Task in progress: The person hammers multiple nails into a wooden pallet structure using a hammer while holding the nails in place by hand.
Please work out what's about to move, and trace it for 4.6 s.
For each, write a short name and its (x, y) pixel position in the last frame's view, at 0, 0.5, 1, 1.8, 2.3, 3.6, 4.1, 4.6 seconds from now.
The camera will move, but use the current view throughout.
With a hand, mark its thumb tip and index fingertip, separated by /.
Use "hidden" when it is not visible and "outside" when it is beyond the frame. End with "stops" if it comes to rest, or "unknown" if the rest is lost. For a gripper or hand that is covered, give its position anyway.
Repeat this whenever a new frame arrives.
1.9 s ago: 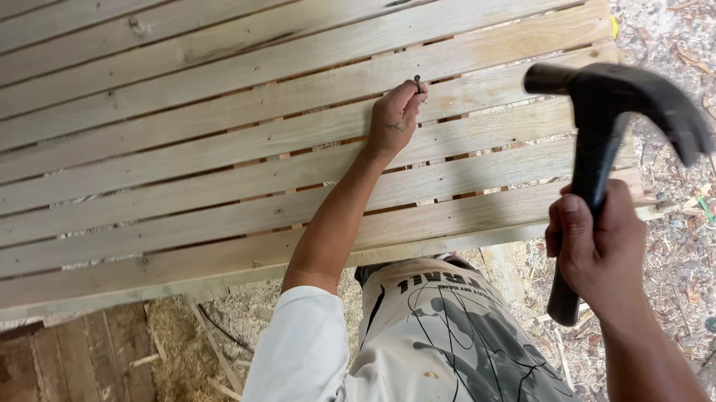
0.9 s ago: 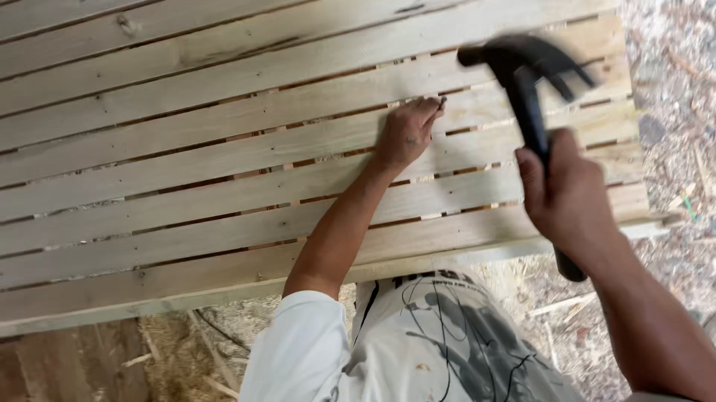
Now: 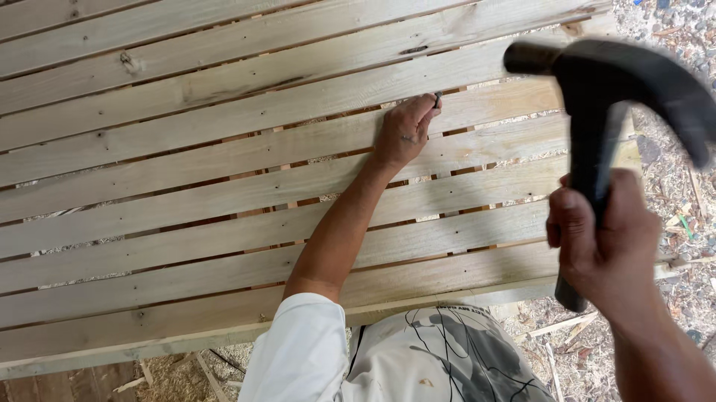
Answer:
black claw hammer: (591, 156) (535, 140) (564, 149) (503, 82) (569, 122) (479, 221) (491, 190) (496, 78)
large steel nail: (436, 102) (440, 95) (421, 58) (433, 57) (390, 26) (392, 16) (375, 9) (399, 5)
left hand: (437, 107)/(437, 104) (433, 97)/(433, 92) (424, 67)/(422, 65) (432, 64)/(432, 59) (400, 31)/(401, 35) (398, 22)/(402, 22) (387, 11)/(391, 14) (399, 13)/(400, 18)
right hand: (571, 191)/(576, 195) (519, 152)/(532, 158) (546, 165)/(546, 178) (508, 89)/(526, 95) (551, 134)/(550, 149) (476, 237)/(485, 227) (483, 197)/(491, 198) (484, 82)/(505, 83)

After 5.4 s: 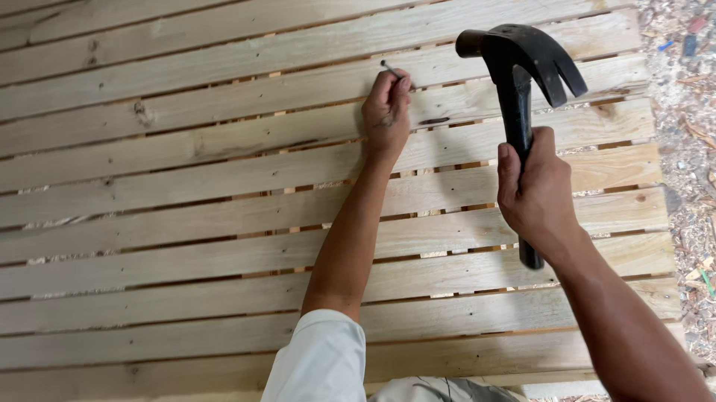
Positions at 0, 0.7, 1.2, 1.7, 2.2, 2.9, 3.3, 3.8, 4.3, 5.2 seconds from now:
black claw hammer: (519, 132) (545, 164) (683, 71) (555, 153) (568, 196) (573, 28) outside outside outside (601, 343)
large steel nail: (397, 75) (432, 90) (435, 87) (430, 85) (423, 63) (430, 65) (564, 251) (564, 251) (605, 211) (403, 124)
left hand: (406, 79)/(409, 81) (435, 94)/(432, 93) (437, 92)/(434, 92) (432, 86)/(430, 83) (423, 69)/(423, 68) (429, 72)/(428, 68) (411, 87)/(416, 84) (596, 242)/(617, 201) (570, 213)/(569, 191) (412, 120)/(412, 131)
right hand: (498, 152)/(515, 156) (530, 166)/(547, 177) (595, 122)/(596, 129) (539, 167)/(541, 184) (552, 201)/(552, 219) (517, 84)/(538, 79) (617, 123)/(615, 140) outside outside (589, 345)/(574, 343)

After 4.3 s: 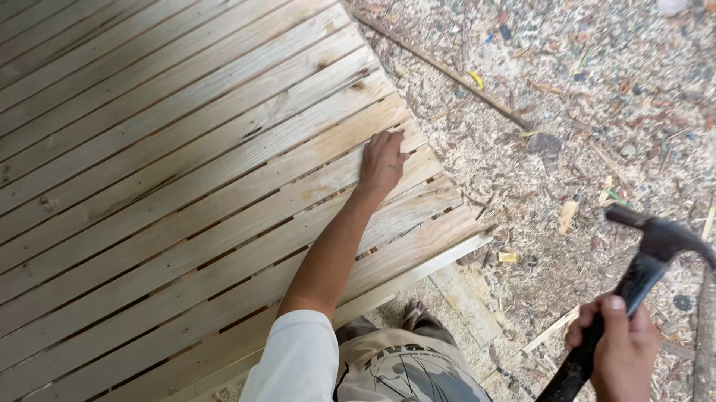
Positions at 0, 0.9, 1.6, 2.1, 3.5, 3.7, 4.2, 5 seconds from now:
black claw hammer: (626, 296) (432, 229) (298, 85) (272, 68) (294, 62) (274, 42) (268, 50) (292, 46)
large steel nail: (395, 132) (259, 108) (233, 64) (235, 65) (229, 35) (229, 38) (225, 36) (192, 31)
left hand: (408, 156)/(403, 141) (283, 116)/(287, 124) (268, 79)/(268, 78) (271, 83)/(270, 79) (259, 51)/(260, 51) (258, 52)/(260, 53) (261, 55)/(259, 53) (220, 37)/(227, 40)
right hand: (613, 300)/(603, 308) (423, 232)/(420, 239) (287, 92)/(301, 101) (267, 75)/(284, 73) (284, 68)/(299, 81) (263, 49)/(281, 60) (257, 47)/(273, 50) (278, 46)/(292, 62)

